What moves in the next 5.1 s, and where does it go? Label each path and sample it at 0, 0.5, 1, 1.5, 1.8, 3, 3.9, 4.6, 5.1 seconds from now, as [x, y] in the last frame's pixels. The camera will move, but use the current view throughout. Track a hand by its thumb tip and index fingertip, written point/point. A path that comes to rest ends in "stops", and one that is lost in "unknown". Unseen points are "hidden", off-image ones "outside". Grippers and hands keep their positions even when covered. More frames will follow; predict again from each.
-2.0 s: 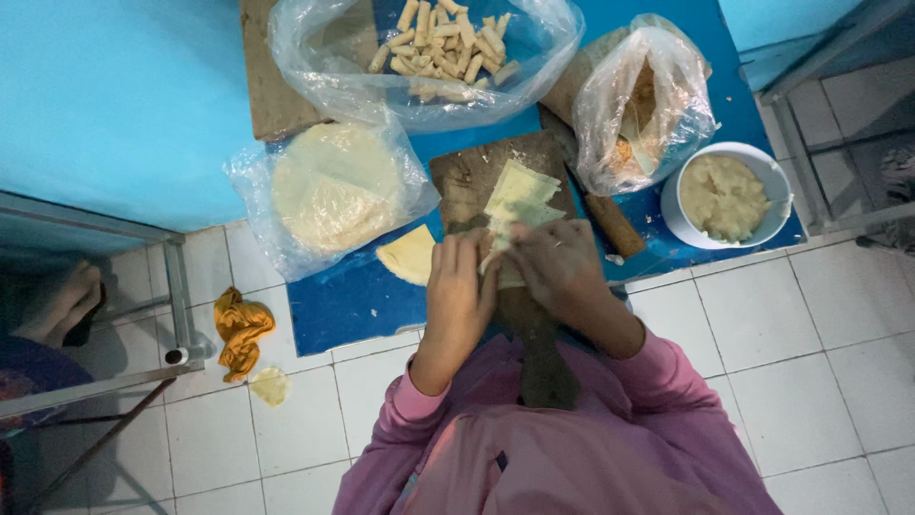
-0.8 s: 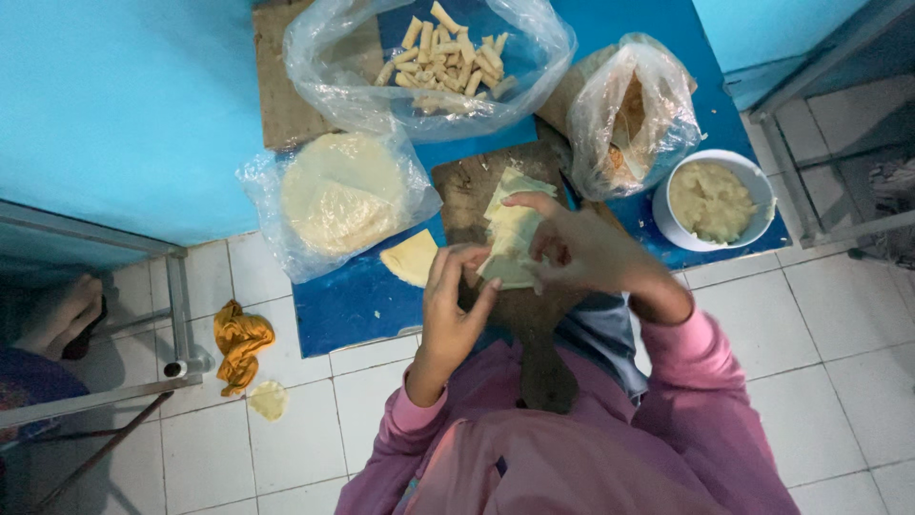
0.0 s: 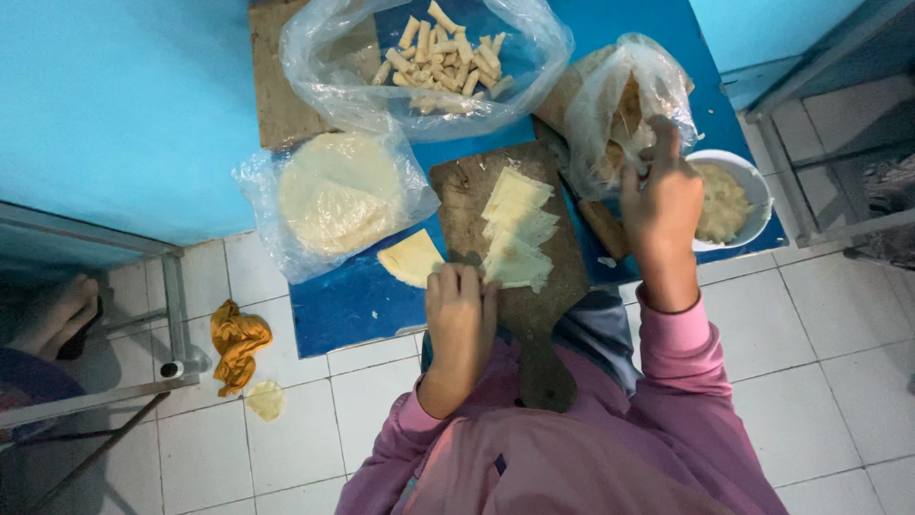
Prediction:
small white plastic spoon: [631, 154] [641, 137] [654, 144] [580, 241] [540, 267] [641, 142] [533, 268] [666, 140] [632, 151]
left hand: [494, 285]/[479, 278] [493, 278]/[486, 279] [494, 286]/[484, 278] [492, 289]/[482, 269] [489, 283]/[480, 263] [488, 291]/[477, 272] [487, 289]/[477, 259] [489, 294]/[474, 286] [503, 293]/[491, 288]
right hand: [627, 159]/[654, 120] [646, 148]/[674, 97] [702, 152]/[749, 108] [638, 237]/[671, 193] [588, 269]/[621, 227] [670, 141]/[699, 108] [587, 277]/[610, 255] [697, 169]/[732, 146] [534, 293]/[553, 243]

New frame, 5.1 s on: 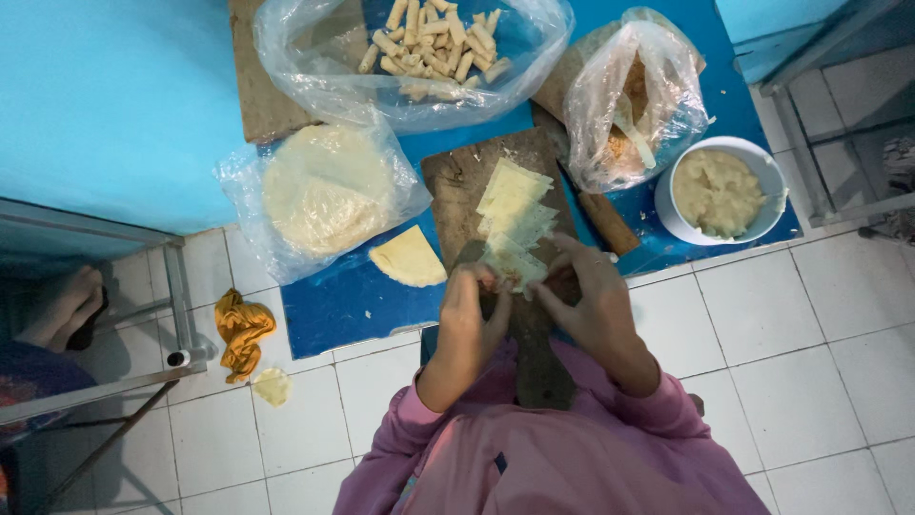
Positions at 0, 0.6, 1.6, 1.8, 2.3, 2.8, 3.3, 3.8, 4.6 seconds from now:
thin pastry wrapper piece: [513, 270] [511, 268] [507, 269] [504, 261] [502, 261] [502, 253] [503, 251] [498, 248] [495, 240]
left hand: [501, 289]/[488, 285] [499, 296]/[499, 279] [499, 294]/[500, 278] [497, 287]/[496, 275] [497, 284]/[498, 271] [490, 290]/[496, 268] [492, 281]/[497, 264] [492, 263]/[494, 252] [492, 255]/[492, 242]
right hand: [534, 289]/[553, 237] [524, 289]/[542, 256] [523, 294]/[515, 262] [523, 278]/[516, 234] [521, 286]/[506, 256] [518, 270]/[504, 229] [517, 265]/[517, 225] [513, 271]/[500, 235] [516, 264]/[493, 232]

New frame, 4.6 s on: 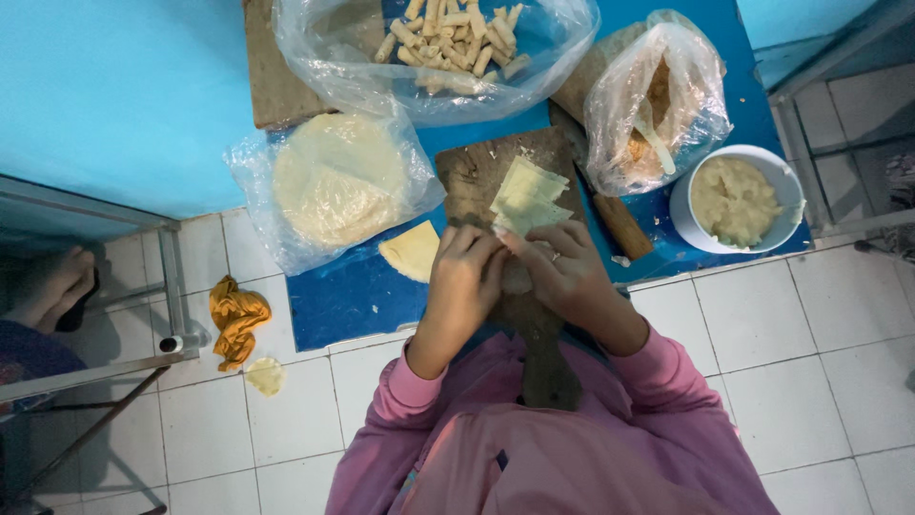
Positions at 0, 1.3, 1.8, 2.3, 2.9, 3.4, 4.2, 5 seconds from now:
small white plastic spoon: [655, 143] [655, 143] [656, 141] [656, 139] [674, 121] [675, 126] [546, 266] [697, 139]
thin pastry wrapper piece: [506, 239] [528, 258] hidden hidden hidden hidden hidden hidden
thin pastry wrapper piece: hidden [512, 272] [520, 263] [526, 260] [526, 260] [525, 259] [523, 275] [525, 275]
left hand: [501, 254]/[503, 241] [506, 271]/[486, 225] [509, 273]/[485, 238] [501, 271]/[489, 258] [512, 285]/[488, 269] [505, 282]/[495, 272] [495, 283]/[495, 257] [501, 282]/[498, 256]
right hand: [526, 264]/[505, 231] [542, 266]/[542, 191] [581, 115]/[644, 13] [659, 162]/[677, 131] [689, 127]/[705, 84] [726, 138]/[757, 96] [599, 282]/[608, 272] [740, 178]/[777, 162]

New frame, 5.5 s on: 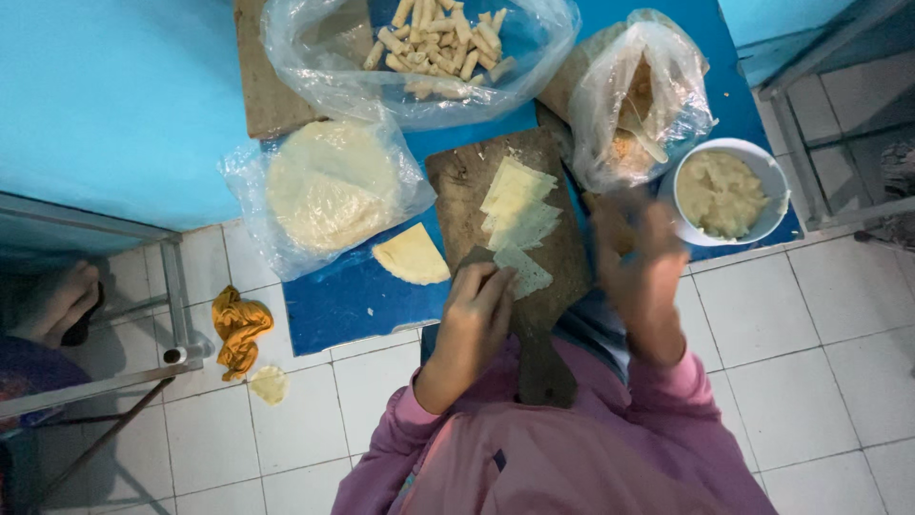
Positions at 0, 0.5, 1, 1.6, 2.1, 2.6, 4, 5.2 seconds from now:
thin pastry wrapper piece: [520, 273] [516, 272] [514, 270] [511, 267] [511, 267] [509, 265] [505, 254] [500, 239]
left hand: [509, 291]/[509, 270] [505, 291]/[503, 276] [503, 293]/[500, 279] [504, 292]/[500, 268] [509, 307]/[506, 286] [509, 311]/[506, 282] [498, 289]/[502, 276] [493, 257]/[495, 248]
right hand: [600, 213]/[630, 189] [541, 277]/[548, 239] [537, 276]/[548, 234] [517, 285]/[529, 256] [529, 291]/[524, 272] [526, 288]/[521, 263] [521, 277]/[515, 234] [516, 252]/[508, 219]

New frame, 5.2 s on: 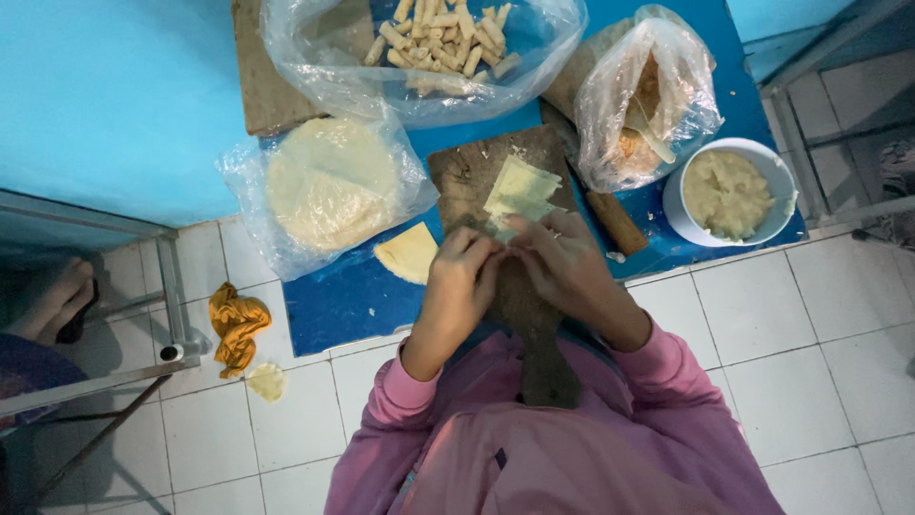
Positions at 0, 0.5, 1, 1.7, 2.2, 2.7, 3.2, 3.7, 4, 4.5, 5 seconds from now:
small white plastic spoon: [653, 139] [653, 139] [653, 139] [653, 126] [653, 118] [661, 130] [659, 164] [544, 252] [539, 272] [657, 135] [654, 137]
thin pastry wrapper piece: [503, 239] [502, 230] [522, 241] hidden hidden hidden hidden hidden hidden hidden hidden
thin pastry wrapper piece: [529, 222] [529, 222] [529, 222] [529, 222] [530, 220] [522, 246] [517, 254] stops
left hand: [496, 257]/[498, 248] [500, 241]/[498, 234] [528, 259]/[517, 224] [501, 243]/[482, 223] [509, 227]/[493, 214] [503, 256]/[490, 227] [495, 287]/[475, 272] [496, 288]/[481, 283] [492, 283]/[478, 282] [496, 279]/[483, 277] [509, 275]/[503, 271]
right hand: [519, 251]/[512, 219] [517, 252]/[502, 214] [543, 245]/[552, 189] [609, 122]/[643, 48] [661, 131]/[670, 84] [681, 124]/[703, 83] [730, 166]/[770, 126] [598, 258]/[612, 234] [587, 319]/[591, 311] [671, 167]/[701, 123] [544, 263]/[557, 217]

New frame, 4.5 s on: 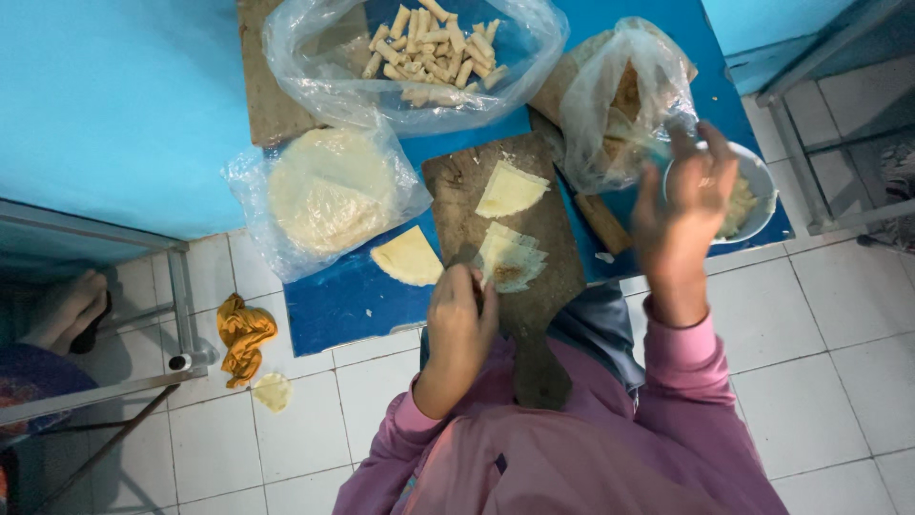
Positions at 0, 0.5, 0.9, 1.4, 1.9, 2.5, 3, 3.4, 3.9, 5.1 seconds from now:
left hand: [489, 282]/[477, 279] [503, 277]/[495, 273] [498, 286]/[502, 272] [505, 288]/[505, 270] [508, 301]/[506, 271] [506, 294]/[507, 273] [495, 278]/[500, 266] [500, 281]/[503, 266] [495, 290]/[507, 265] [495, 271]/[493, 256]
right hand: [655, 170]/[680, 126] [537, 265]/[547, 220] [528, 273]/[545, 229] [526, 292]/[526, 248] [527, 282]/[511, 252] [533, 279]/[529, 242] [529, 275]/[522, 226] [530, 269]/[535, 237] [523, 276]/[522, 258] [519, 263]/[506, 230]

